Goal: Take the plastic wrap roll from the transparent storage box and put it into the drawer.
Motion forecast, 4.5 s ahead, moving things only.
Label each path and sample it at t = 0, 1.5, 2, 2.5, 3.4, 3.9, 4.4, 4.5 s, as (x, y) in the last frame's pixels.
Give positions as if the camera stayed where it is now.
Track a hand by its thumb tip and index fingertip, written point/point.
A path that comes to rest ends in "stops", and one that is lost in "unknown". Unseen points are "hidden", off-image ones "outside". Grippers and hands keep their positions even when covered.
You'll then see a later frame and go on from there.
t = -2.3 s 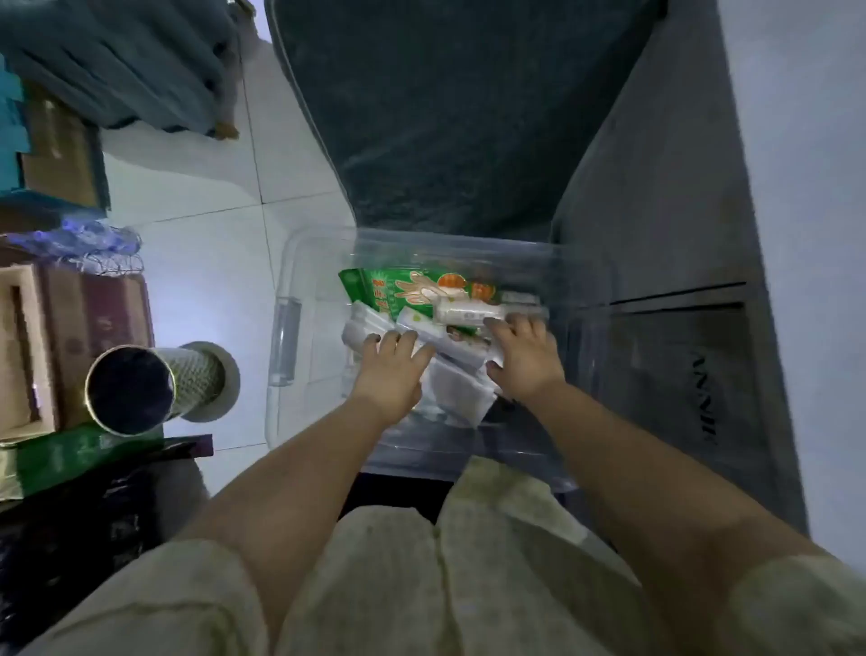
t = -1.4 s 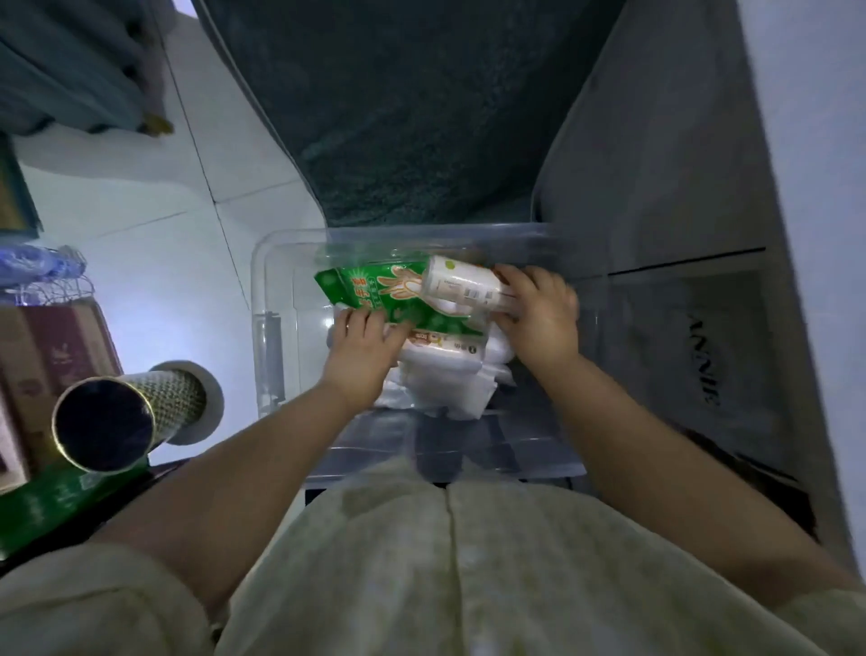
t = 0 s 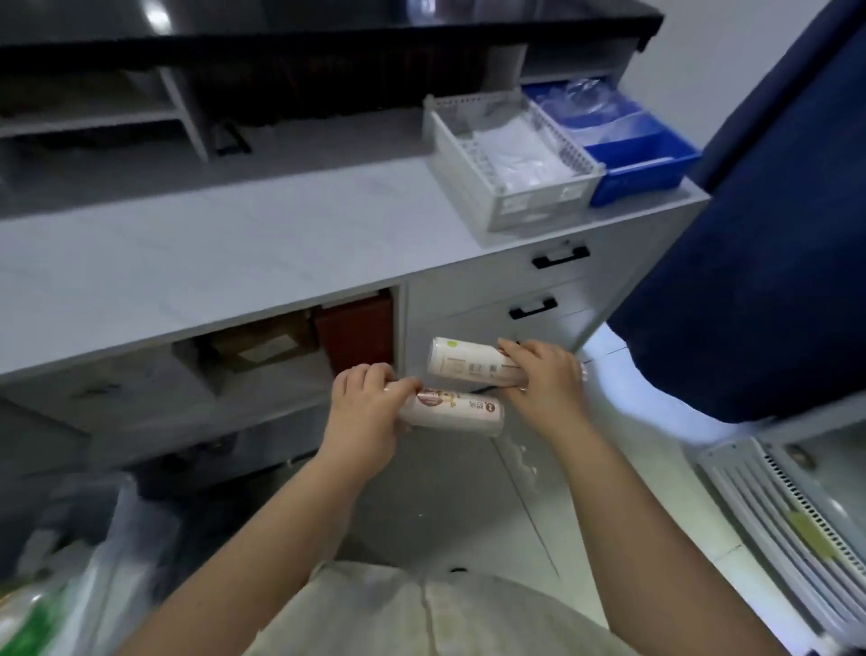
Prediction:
white wrap roll with green dot: (501, 367) (634, 147) (633, 144) (652, 137) (652, 137) (652, 137) hidden hidden
white wrap roll with brown logo: (440, 408) (596, 92) (611, 100) (604, 112) (663, 127) (646, 137) hidden hidden
large unlabelled cling film roll: (641, 166) (641, 166) (641, 166) (674, 151) (701, 67) (683, 103) (662, 135) (662, 135)
left hand: (403, 424)/(413, 383) (575, 107)/(579, 82) (598, 114)/(592, 85) (596, 128)/(588, 98) (650, 141)/(643, 116) (629, 138)/(620, 117) (580, 154)/(566, 135) (574, 157)/(557, 139)
right hand: (505, 388)/(502, 344) (646, 153)/(631, 134) (646, 152)/(630, 140) (630, 164)/(613, 157) (683, 79)/(677, 41) (666, 113)/(651, 83) (625, 149)/(602, 125) (611, 141)/(592, 126)

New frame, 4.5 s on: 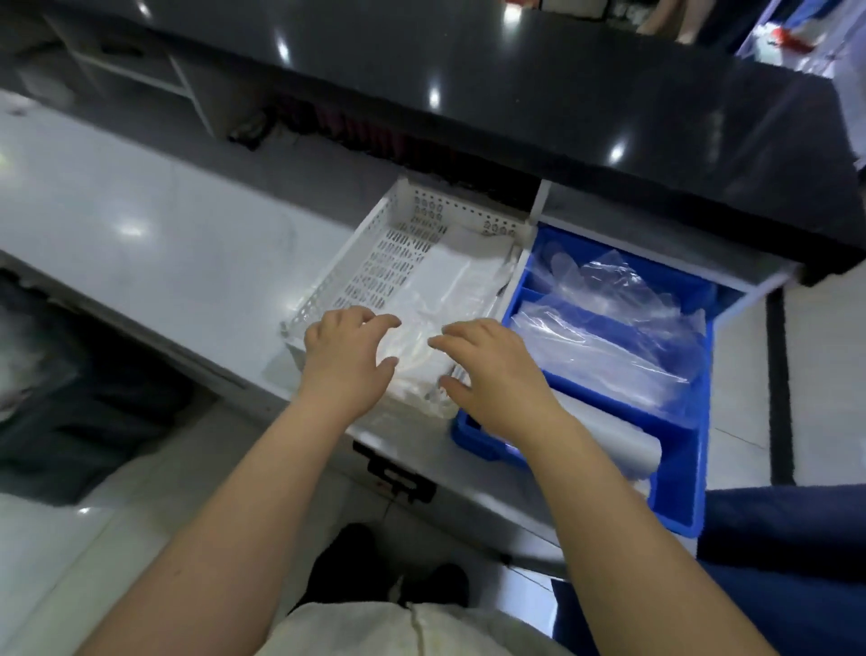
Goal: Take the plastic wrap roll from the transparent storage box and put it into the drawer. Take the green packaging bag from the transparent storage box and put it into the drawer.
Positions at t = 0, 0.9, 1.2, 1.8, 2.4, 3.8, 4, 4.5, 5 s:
left hand: (393, 357)/(394, 319) outside outside outside outside outside outside outside outside
right hand: (441, 377)/(431, 336) outside outside outside outside outside outside outside outside

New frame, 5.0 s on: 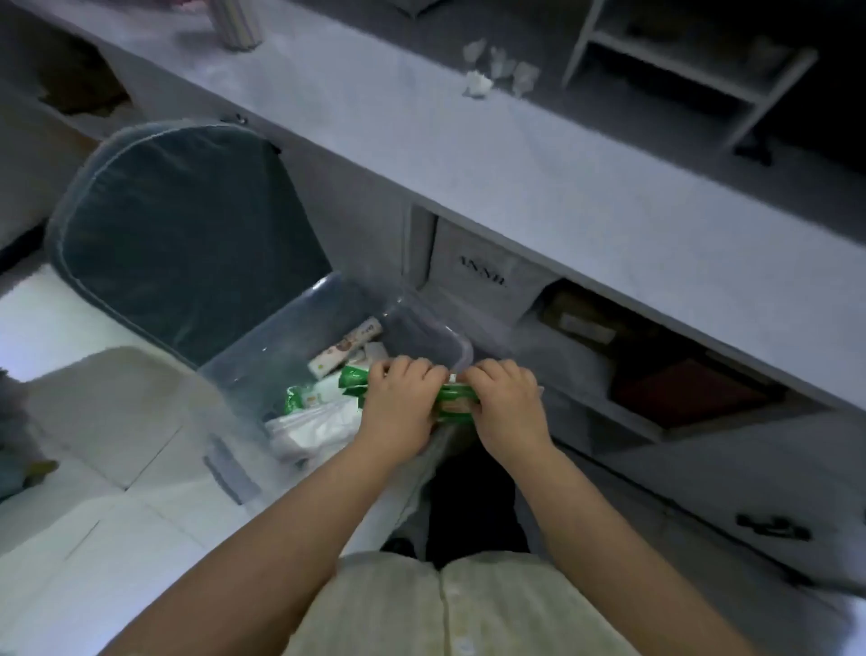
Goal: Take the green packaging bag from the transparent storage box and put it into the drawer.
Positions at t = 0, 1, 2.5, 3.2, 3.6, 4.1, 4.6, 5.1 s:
green glove packaging bags: (440, 394) outside outside outside outside outside outside outside
left hand: (431, 403)/(442, 375) outside outside outside outside outside outside outside
right hand: (480, 406)/(466, 388) outside outside outside outside outside outside outside

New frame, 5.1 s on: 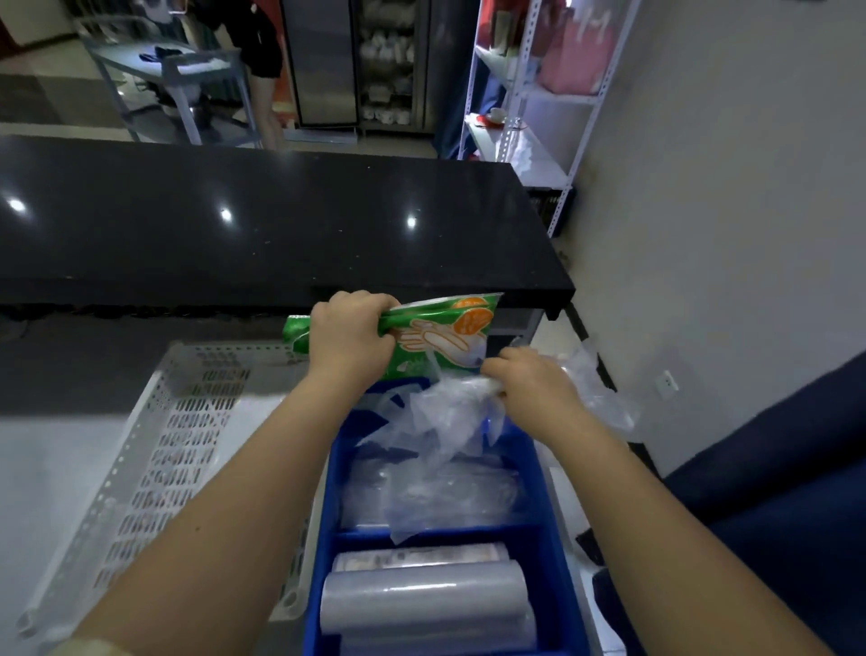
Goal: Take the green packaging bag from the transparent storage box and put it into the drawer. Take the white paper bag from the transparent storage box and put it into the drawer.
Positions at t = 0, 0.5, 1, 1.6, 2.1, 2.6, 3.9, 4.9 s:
green glove packaging bags: (406, 334) (428, 383) (422, 389) (415, 353) (415, 353) (415, 353) (415, 353) hidden
loose clear plastic gloves: (474, 406) (511, 433) (487, 428) (400, 381) (434, 389) (421, 398) (418, 416) hidden
left hand: (388, 329)/(399, 309) (409, 376)/(425, 358) (418, 384)/(422, 363) (369, 407)/(369, 367) (390, 417)/(399, 407) (383, 424)/(389, 416) (403, 419)/(407, 411) outside
right hand: (495, 388)/(479, 371) (524, 426)/(521, 414) (511, 415)/(505, 404) (420, 398)/(407, 385) (470, 402)/(459, 368) (462, 414)/(448, 397) (436, 431)/(440, 433) outside

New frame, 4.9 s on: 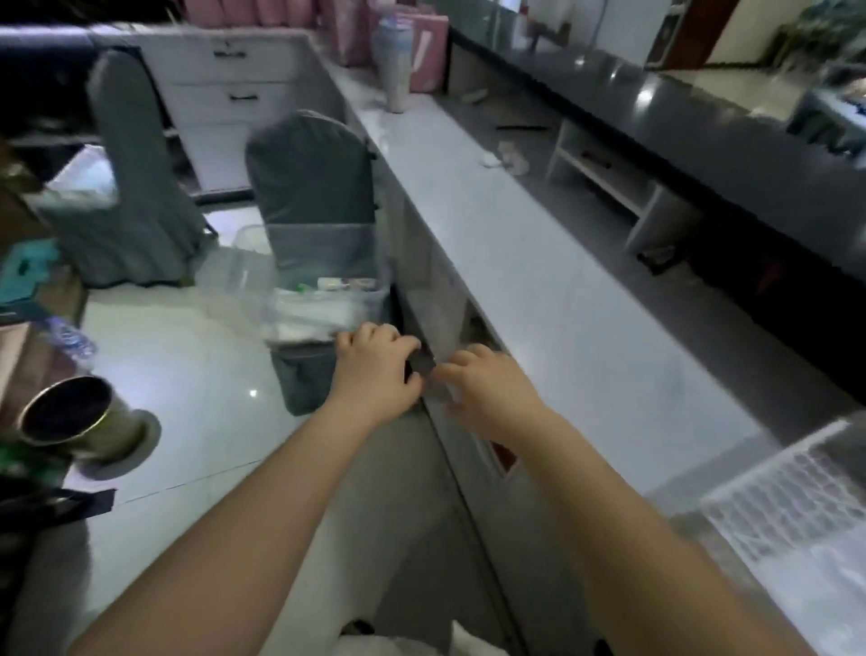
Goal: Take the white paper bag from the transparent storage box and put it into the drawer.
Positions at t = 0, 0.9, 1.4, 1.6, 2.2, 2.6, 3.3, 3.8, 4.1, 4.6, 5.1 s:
bundle of folded white bags: (314, 311) (314, 311) (314, 311) (314, 311) (312, 316) (314, 315) (305, 262) (298, 219) (299, 217) (343, 273) (433, 421)
left hand: (420, 374)/(418, 342) (277, 265)/(274, 255) (273, 267)/(277, 257) (276, 281)/(286, 271) (297, 305)/(310, 297) (295, 308)/(302, 301) (275, 253)/(290, 245) (273, 212)/(287, 203) (280, 206)/(293, 202) (327, 258)/(342, 257) (400, 400)/(422, 399)
right hand: (449, 401)/(432, 372) (311, 259)/(301, 248) (308, 265)/(304, 262) (310, 277)/(309, 275) (334, 293)/(331, 294) (337, 291)/(333, 289) (333, 244)/(335, 239) (305, 215)/(316, 203) (295, 231)/(310, 216) (301, 296)/(326, 289) (278, 609)/(325, 588)

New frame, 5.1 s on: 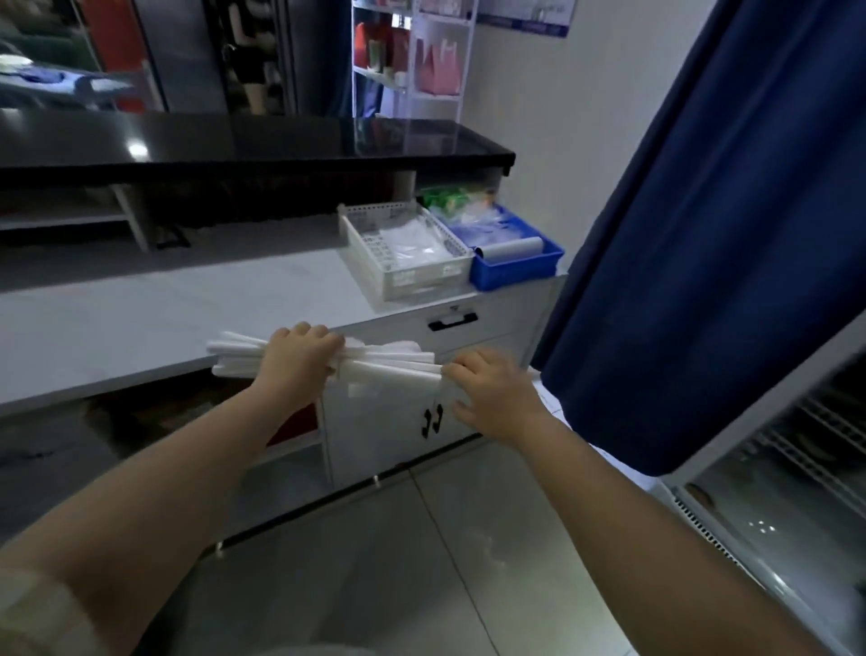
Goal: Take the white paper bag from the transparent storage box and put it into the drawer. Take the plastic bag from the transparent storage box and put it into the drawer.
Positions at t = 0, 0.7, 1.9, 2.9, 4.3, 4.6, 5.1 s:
bundle of folded white bags: (338, 361) (409, 208) (382, 242) hidden hidden hidden hidden
left hand: (321, 375)/(330, 352) (398, 213)/(396, 201) (357, 214)/(343, 217) (178, 358)/(151, 352) outside outside outside
right hand: (466, 411)/(456, 378) (461, 240)/(456, 222) (386, 235)/(386, 231) (208, 330)/(179, 334) outside outside outside

